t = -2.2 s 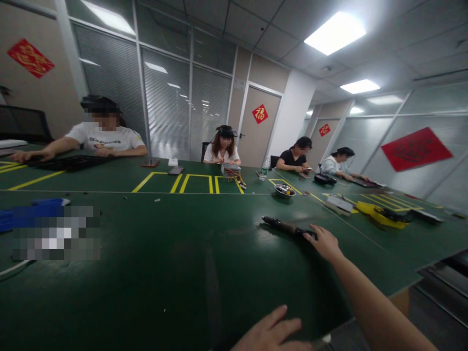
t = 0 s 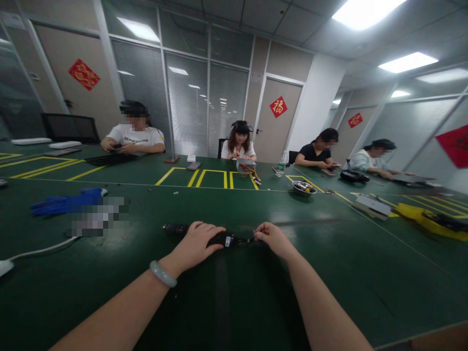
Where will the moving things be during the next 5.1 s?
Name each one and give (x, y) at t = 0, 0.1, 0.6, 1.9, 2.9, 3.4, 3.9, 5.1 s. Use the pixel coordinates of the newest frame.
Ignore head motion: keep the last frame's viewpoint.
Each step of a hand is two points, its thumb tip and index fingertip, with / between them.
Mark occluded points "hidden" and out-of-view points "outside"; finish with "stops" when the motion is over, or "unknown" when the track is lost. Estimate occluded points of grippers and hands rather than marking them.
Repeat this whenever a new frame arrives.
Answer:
left hand: (224, 245)/(227, 231) (223, 244)/(226, 230) (225, 246)/(227, 227) (239, 246)/(241, 242) (239, 244)/(241, 241) stops
right hand: (256, 233)/(257, 233) (255, 232)/(255, 236) (256, 237)/(255, 238) (266, 254)/(265, 257) (248, 243)/(248, 244) (248, 242)/(249, 244) (249, 242)/(250, 245) (247, 243)/(246, 243)

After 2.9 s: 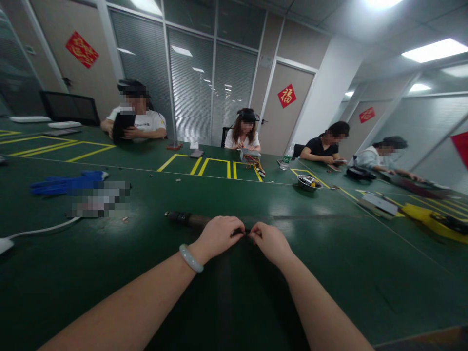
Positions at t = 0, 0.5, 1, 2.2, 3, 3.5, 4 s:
black corded electric screwdriver: (202, 222) (202, 223) (202, 222) (202, 222) (209, 222) (261, 221) (313, 221)
left hand: (242, 235)/(244, 232) (243, 234)/(244, 231) (243, 234)/(243, 230) (242, 234)/(243, 229) (239, 237)/(247, 214) (236, 236)/(232, 213) (236, 235)/(232, 215)

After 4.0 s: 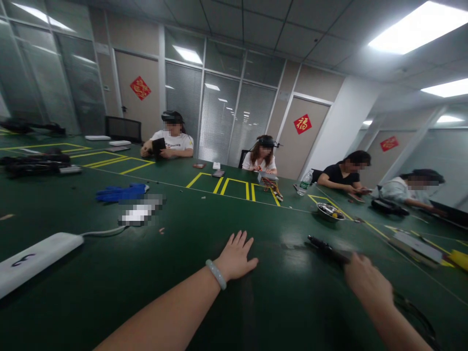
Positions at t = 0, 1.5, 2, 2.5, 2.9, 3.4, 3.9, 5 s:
black corded electric screwdriver: (339, 256) (341, 260) (298, 245) (229, 240) (228, 240) stops
left hand: (260, 260)/(254, 239) (260, 259)/(255, 236) (263, 258)/(256, 231) (261, 255)/(267, 229) (262, 257)/(264, 244) (254, 254)/(256, 247) (256, 254)/(256, 250) (258, 254)/(259, 252)
right hand: (331, 257)/(332, 250) (372, 265)/(377, 276) (321, 241)/(317, 249) (258, 239)/(253, 230) (282, 269)/(286, 260) (280, 257)/(277, 257) (272, 254)/(270, 255) (265, 254)/(264, 256)

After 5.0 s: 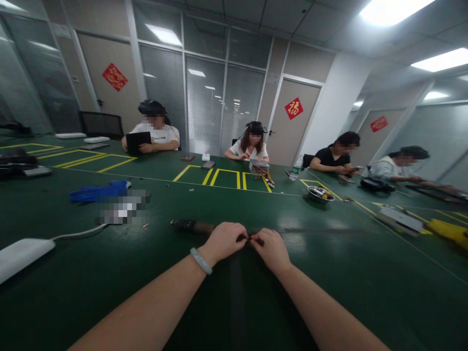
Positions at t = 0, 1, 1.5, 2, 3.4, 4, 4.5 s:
black corded electric screwdriver: (208, 229) (288, 231) (305, 234) (333, 240) (331, 238) (332, 239) (307, 234)
left hand: (246, 240)/(247, 238) (241, 243)/(247, 216) (243, 240)/(242, 225) unknown
right hand: (253, 240)/(253, 241) (316, 239)/(316, 241) unknown

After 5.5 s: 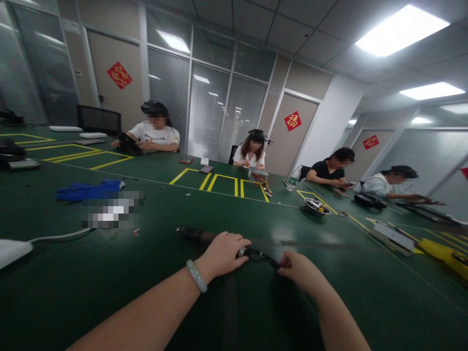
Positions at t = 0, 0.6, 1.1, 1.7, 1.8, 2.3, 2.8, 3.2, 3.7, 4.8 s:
left hand: (250, 261)/(254, 245) (243, 254)/(245, 247) (243, 251)/(244, 248) stops
right hand: (282, 272)/(283, 267) (263, 257)/(259, 257) (261, 261)/(258, 261) (252, 253)/(251, 253) (252, 252)/(251, 253) (251, 249)/(249, 249) stops

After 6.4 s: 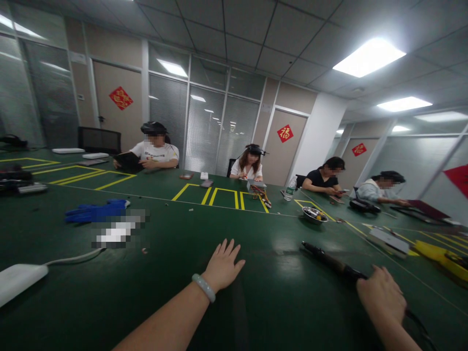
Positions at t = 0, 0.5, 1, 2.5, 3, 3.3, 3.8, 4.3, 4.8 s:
black corded electric screwdriver: (335, 263) (338, 264) (338, 264) (227, 258) (224, 258) (218, 255) stops
left hand: (246, 260)/(241, 246) (241, 261)/(241, 246) (243, 261)/(241, 246) (262, 277)/(265, 244) (259, 276)/(261, 254) (251, 271)/(253, 253) (256, 266)/(259, 258) (254, 264)/(256, 261) (256, 266)/(256, 264)
right hand: (358, 274)/(362, 259) (240, 261)/(238, 247) (242, 264)/(240, 250) (260, 258)/(252, 249) (283, 273)/(282, 272) (273, 258)/(279, 262) (279, 272)/(280, 272) (267, 261)/(265, 261) (265, 267)/(263, 266)

